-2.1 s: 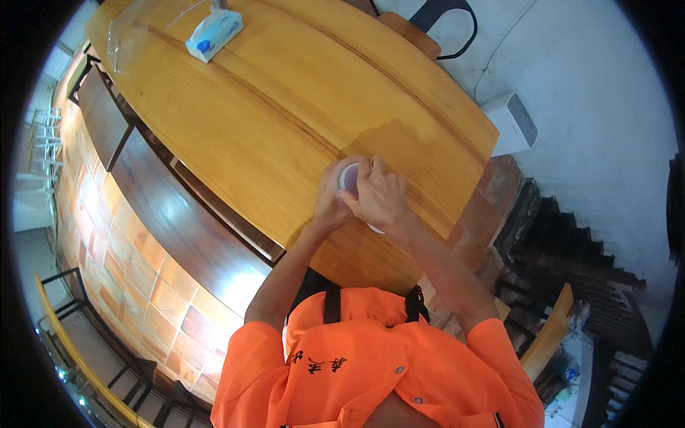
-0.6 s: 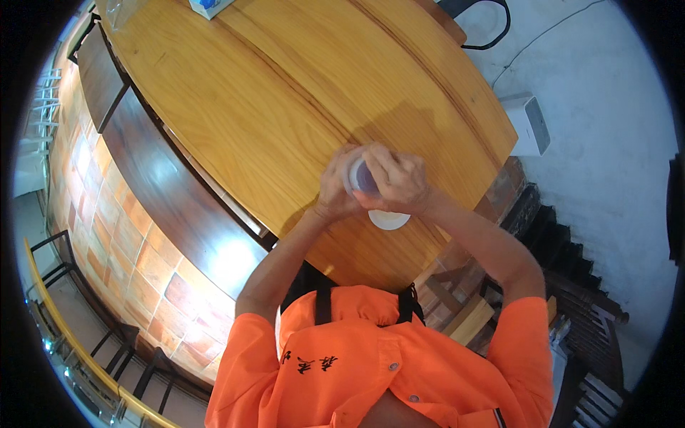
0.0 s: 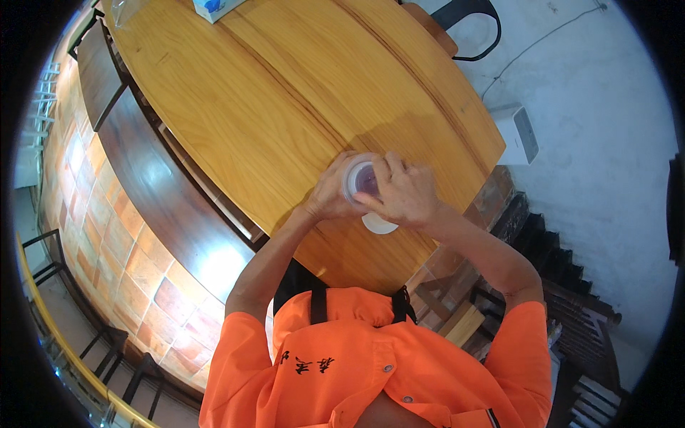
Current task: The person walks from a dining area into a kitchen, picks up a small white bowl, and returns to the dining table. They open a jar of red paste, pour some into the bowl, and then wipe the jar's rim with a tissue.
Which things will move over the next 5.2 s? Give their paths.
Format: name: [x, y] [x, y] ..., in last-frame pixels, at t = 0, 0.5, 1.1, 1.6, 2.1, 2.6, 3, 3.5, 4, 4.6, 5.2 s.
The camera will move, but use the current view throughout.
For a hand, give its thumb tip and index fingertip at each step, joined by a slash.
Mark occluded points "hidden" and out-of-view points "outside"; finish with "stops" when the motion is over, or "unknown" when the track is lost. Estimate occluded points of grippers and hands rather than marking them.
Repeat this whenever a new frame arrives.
translucent plastic screw lid: [366, 181] [365, 183] [365, 183] [366, 182] [385, 172] [440, 182] [459, 228] [458, 240] [451, 239] [445, 239] [439, 237]
small round inner jar seal: hidden hidden hidden hidden [387, 212] [387, 212] [393, 213] [383, 207] [394, 212] [368, 186] [363, 183]
left hand: [373, 205]/[372, 158] [372, 205]/[371, 162] [373, 202]/[373, 158] [375, 203]/[374, 158] [372, 206]/[370, 155] [351, 222]/[343, 189] [371, 230]/[375, 225] [365, 222]/[362, 223] [377, 227]/[377, 227] [343, 198]/[351, 198] [342, 198]/[348, 197]
right hand: [366, 198]/[377, 162] [383, 200]/[360, 177] [366, 204]/[363, 177] [375, 201]/[363, 173] [394, 196]/[380, 160] [468, 187]/[440, 168] [479, 235]/[466, 212] [476, 249]/[462, 225] [469, 249]/[455, 226] [463, 247]/[450, 226] [457, 245]/[444, 225]

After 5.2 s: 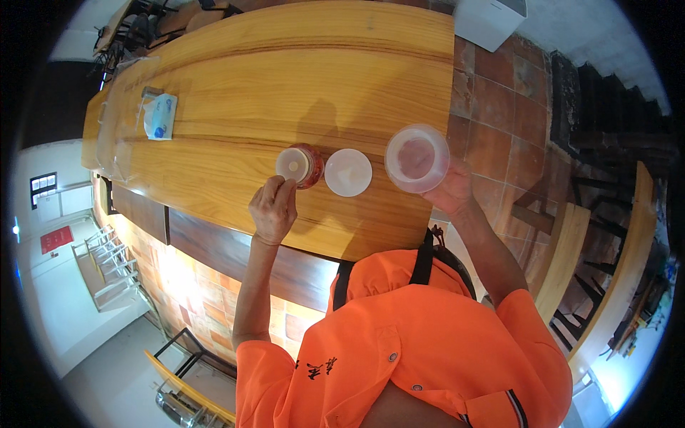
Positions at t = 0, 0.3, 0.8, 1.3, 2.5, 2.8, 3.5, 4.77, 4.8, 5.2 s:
glass jar of red paste: [305, 166] [305, 166] [305, 166] [308, 169] [317, 169] [319, 167] [323, 168] [318, 160] stops
translucent plastic screw lid: [417, 158] [416, 160] [414, 164] [413, 165] [297, 164] [294, 166] [298, 168] [295, 166] [295, 166] [311, 149]
left hand: [292, 185]/[292, 182] [295, 186]/[293, 182] [307, 176]/[281, 150] [310, 177]/[289, 153] [342, 182]/[291, 155] [341, 178]/[292, 153] [340, 173]/[297, 152] [331, 164]/[289, 152] stops
right hand: [447, 155]/[416, 143] [444, 154]/[414, 145] [441, 159]/[412, 148] [438, 161]/[411, 151] [314, 174]/[281, 154] [312, 174]/[279, 156] [315, 176]/[283, 161] [304, 174]/[278, 152] [304, 174]/[278, 152] [302, 159]/[314, 130]

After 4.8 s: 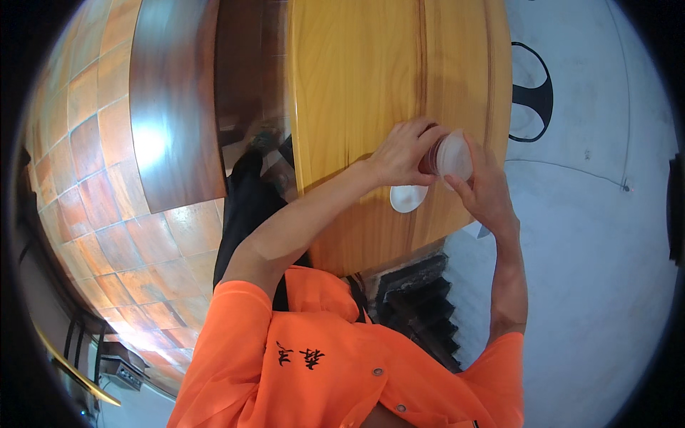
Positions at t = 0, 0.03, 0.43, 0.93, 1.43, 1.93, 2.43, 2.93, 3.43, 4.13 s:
left hand: [432, 176]/[446, 130] [431, 175]/[446, 129] [431, 177]/[446, 132] [431, 184]/[448, 138] [430, 185]/[449, 141] stops
right hand: [449, 172]/[468, 136] [448, 171]/[467, 136] [449, 155]/[468, 161] [458, 163]/[474, 156] [450, 163]/[461, 170] [466, 153]/[472, 180] [446, 175]/[463, 157] [477, 144]/[458, 187] [448, 185]/[471, 149] [447, 188]/[464, 151]

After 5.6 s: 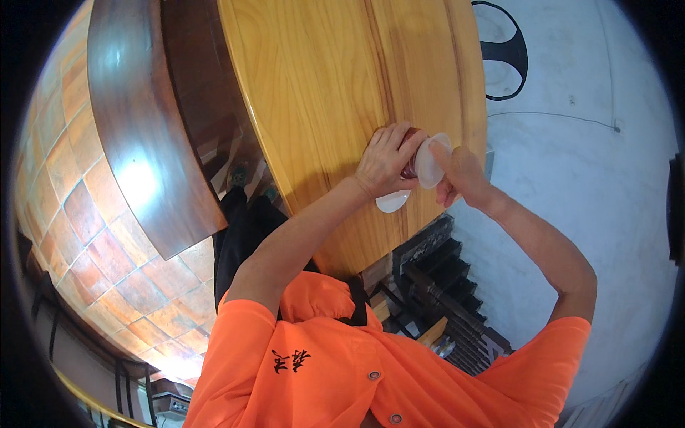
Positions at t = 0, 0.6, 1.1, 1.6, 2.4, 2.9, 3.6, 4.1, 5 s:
left hand: [416, 178]/[425, 133] [421, 178]/[429, 120] [419, 179]/[430, 130] [422, 181]/[438, 125] [417, 183]/[436, 138] [420, 183]/[430, 129] [420, 182]/[430, 135] [427, 188]/[440, 129] [420, 187]/[435, 144]
right hand: [433, 144]/[432, 172] [435, 138]/[435, 178] [426, 176]/[440, 139] [437, 134]/[431, 164] [436, 171]/[451, 141] [434, 182]/[437, 142] [428, 178]/[441, 143] [444, 137]/[431, 166] [430, 186]/[446, 151]

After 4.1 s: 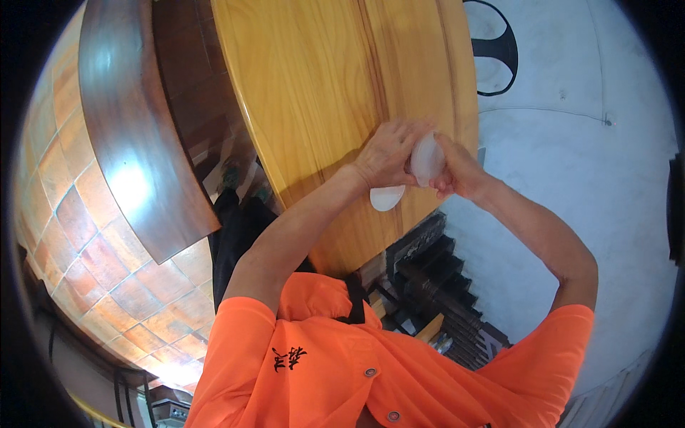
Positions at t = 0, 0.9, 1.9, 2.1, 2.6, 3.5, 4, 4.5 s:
left hand: [421, 183]/[432, 124] [414, 182]/[428, 139] [404, 181]/[417, 134] stops
right hand: [436, 131]/[424, 161] [424, 181]/[439, 145] [429, 144]/[420, 161] [436, 136]/[420, 162] [423, 174]/[438, 148] [443, 138]/[428, 181] [427, 178]/[440, 141] [420, 179]/[434, 154]

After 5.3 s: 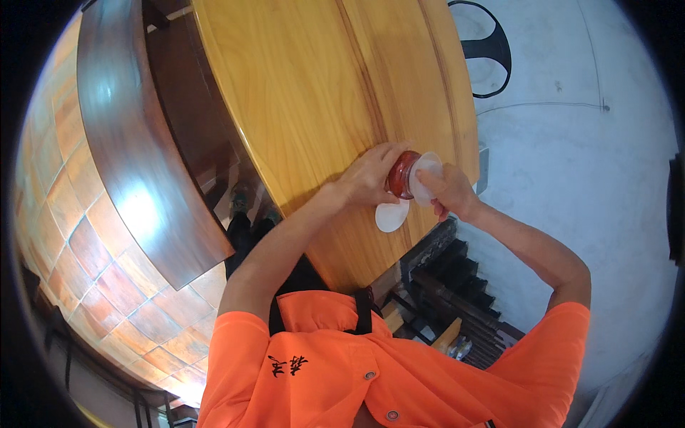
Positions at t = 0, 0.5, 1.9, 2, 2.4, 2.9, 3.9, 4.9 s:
glass jar of red paste: [401, 175] [398, 185] [401, 180] [399, 180] [398, 180] [398, 175] [404, 184] [266, 160]
translucent plastic screw lid: [426, 179] [419, 190] [422, 180] [420, 181] [420, 178] [423, 180] [452, 203] [264, 146]
left hand: [401, 203]/[412, 144] [393, 207]/[421, 159] [402, 196]/[414, 154] [401, 196]/[413, 154] [399, 196]/[413, 154] [392, 195]/[406, 147] [406, 147]/[417, 160] [253, 123]/[303, 120]
right hand: [418, 171]/[426, 186] [420, 211]/[425, 168] [414, 198]/[432, 162] [413, 195]/[431, 161] [411, 184]/[430, 166] [414, 188]/[433, 159] [444, 222]/[466, 176] [422, 214]/[413, 218]

